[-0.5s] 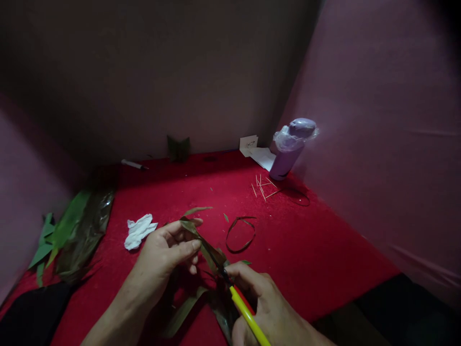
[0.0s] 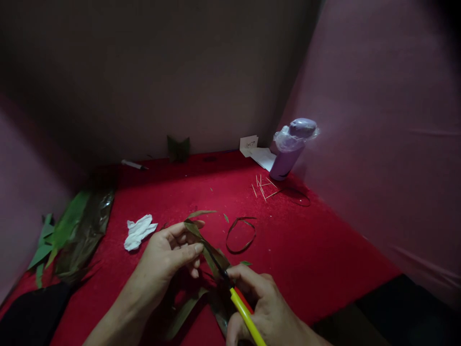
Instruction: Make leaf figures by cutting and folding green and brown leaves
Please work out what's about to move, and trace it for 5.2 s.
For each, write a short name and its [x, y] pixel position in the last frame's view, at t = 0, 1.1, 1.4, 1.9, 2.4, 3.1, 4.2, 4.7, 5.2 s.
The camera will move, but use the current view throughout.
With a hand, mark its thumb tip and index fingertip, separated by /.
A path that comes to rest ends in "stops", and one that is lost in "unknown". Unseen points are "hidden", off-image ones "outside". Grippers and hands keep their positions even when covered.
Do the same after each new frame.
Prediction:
brown leaf cut into strips: [210, 256] [210, 257] [210, 257] [210, 258] [209, 259] [208, 258] [204, 263] stops
left hand: [206, 244]/[205, 227] [204, 242]/[203, 229] [205, 241]/[204, 230] [207, 245]/[208, 230] [203, 237]/[204, 222] [191, 223]/[200, 225] [196, 229]/[198, 226] stops
right hand: [223, 335]/[218, 289] [227, 344]/[223, 293] [228, 332]/[221, 294] [224, 335]/[221, 295] [229, 325]/[226, 296] [225, 336]/[226, 304] [223, 338]/[217, 301] [220, 340]/[210, 295] [214, 331]/[210, 293]

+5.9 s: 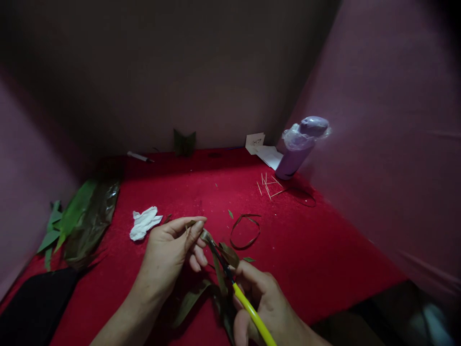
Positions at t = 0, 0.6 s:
left hand: [208, 223]/[208, 220] [204, 221]/[203, 236]
right hand: [221, 337]/[217, 282] [224, 318]/[218, 287]

